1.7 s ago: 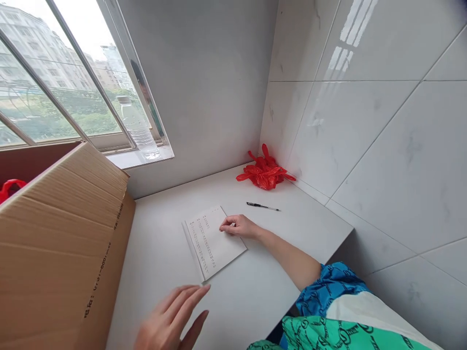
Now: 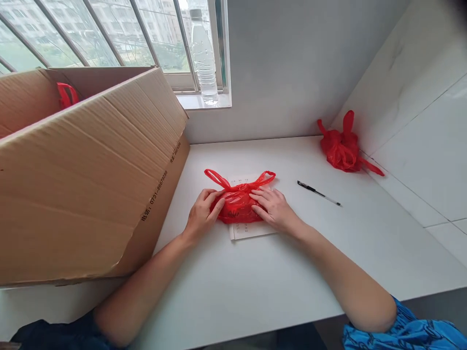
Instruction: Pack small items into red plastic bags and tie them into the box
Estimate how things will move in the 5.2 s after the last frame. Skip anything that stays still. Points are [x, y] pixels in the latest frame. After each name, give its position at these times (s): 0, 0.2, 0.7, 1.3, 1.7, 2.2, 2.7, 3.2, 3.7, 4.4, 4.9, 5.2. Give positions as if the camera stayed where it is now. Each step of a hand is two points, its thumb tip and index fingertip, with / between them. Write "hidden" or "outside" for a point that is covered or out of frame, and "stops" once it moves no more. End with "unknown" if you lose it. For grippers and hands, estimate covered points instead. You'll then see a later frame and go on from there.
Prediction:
left hand: [222, 200]/[224, 190] [227, 203]/[229, 189] [241, 224]/[238, 191] [241, 222]/[240, 192] [240, 221]/[240, 193] [224, 203]/[222, 202] [220, 212]/[223, 206] [221, 199]/[225, 196] [207, 195]/[209, 186] [239, 216]/[239, 199] [246, 221]/[248, 197] [244, 219]/[243, 200]
right hand: [254, 205]/[248, 194] [252, 201]/[246, 184] [246, 203]/[242, 184] [246, 203]/[242, 186] [245, 203]/[241, 191] [249, 202]/[253, 207] [255, 199]/[249, 207] [255, 197]/[256, 190] [268, 187]/[266, 184] [249, 211]/[250, 184] [246, 215]/[248, 182] [245, 216]/[246, 185]

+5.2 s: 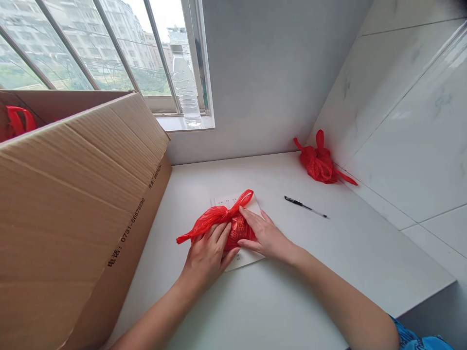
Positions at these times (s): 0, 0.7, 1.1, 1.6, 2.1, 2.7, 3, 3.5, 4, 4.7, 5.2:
tied red plastic bag: [232, 227] [226, 231] [227, 232] [230, 234] [229, 221] [233, 230] [236, 227] [222, 225] [235, 225] stops
left hand: [238, 247]/[235, 225] [223, 238]/[223, 215] [223, 239]/[223, 218] [210, 225]/[201, 209] [209, 236]/[200, 219] [224, 240]/[231, 230] [208, 223]/[211, 221] [202, 220]/[204, 217] [235, 246]/[234, 217] [234, 251]/[234, 221] [234, 251]/[234, 221]
right hand: [239, 242]/[237, 207] [229, 242]/[229, 214] [228, 242]/[229, 217] [245, 223]/[249, 212] [255, 220]/[250, 216] [236, 237]/[235, 232] [245, 230]/[250, 234] [251, 235]/[245, 223] [237, 231]/[237, 206] [232, 238]/[233, 212] unknown

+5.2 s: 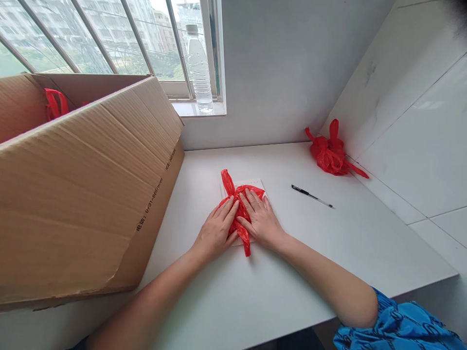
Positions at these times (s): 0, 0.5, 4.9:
tied red plastic bag: [327, 155] [327, 155] [337, 144]

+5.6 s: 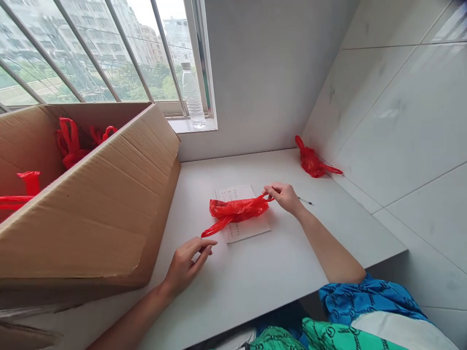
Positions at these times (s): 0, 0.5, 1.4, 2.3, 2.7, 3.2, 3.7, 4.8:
tied red plastic bag: [237, 209] [237, 209] [236, 210] [238, 213] [242, 211] [243, 211] [237, 210] [248, 200]
left hand: [210, 247]/[218, 244] [232, 205]/[225, 214] [229, 203]/[232, 196] [228, 207]/[233, 206] [243, 224]/[242, 201] [242, 224]/[242, 203] [234, 210]/[230, 195] [237, 206]/[239, 212]
right hand: [264, 187]/[265, 197] [249, 208]/[248, 210] [248, 208]/[246, 203] [238, 219]/[236, 200] [239, 219]/[244, 197] unknown

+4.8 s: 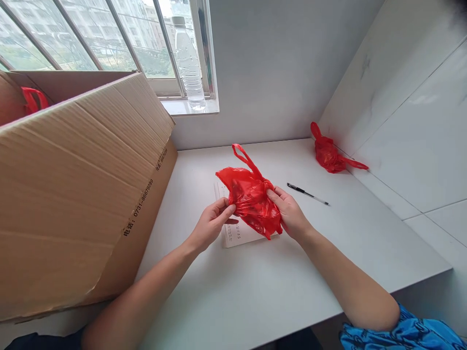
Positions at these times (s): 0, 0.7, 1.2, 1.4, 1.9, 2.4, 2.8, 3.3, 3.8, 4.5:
tied red plastic bag: [252, 199] [241, 214] [242, 218] [242, 207] [244, 212] [242, 212] [242, 212] [242, 212] [242, 215] [242, 216]
left hand: [237, 206]/[239, 213] [237, 214]/[239, 207] [235, 204]/[235, 204] [220, 198]/[222, 193] [247, 224]/[248, 198] [247, 229]/[240, 198] [246, 229]/[241, 199] [246, 229]/[241, 199] [244, 224]/[241, 194] [225, 217]/[239, 205]
right hand: [269, 188]/[260, 188] [250, 222]/[244, 208] [251, 214]/[250, 214] [263, 203]/[263, 202] [250, 214]/[245, 194] [246, 219]/[246, 199] [247, 219]/[246, 200] [247, 219]/[245, 200] [252, 214]/[246, 196] [268, 196]/[261, 194]

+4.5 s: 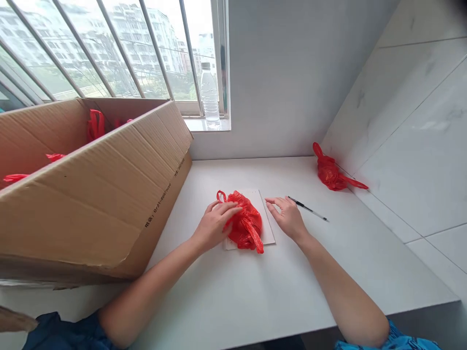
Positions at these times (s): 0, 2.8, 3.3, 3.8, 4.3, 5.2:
tied red plastic bag: [330, 173] [330, 173] [328, 164] [251, 182] [238, 209] [245, 204]
right hand: [267, 204]/[263, 203] [269, 198]/[265, 195] [320, 172]/[320, 174] [277, 173]/[273, 181] [244, 209]/[245, 209] [250, 207]/[253, 203]

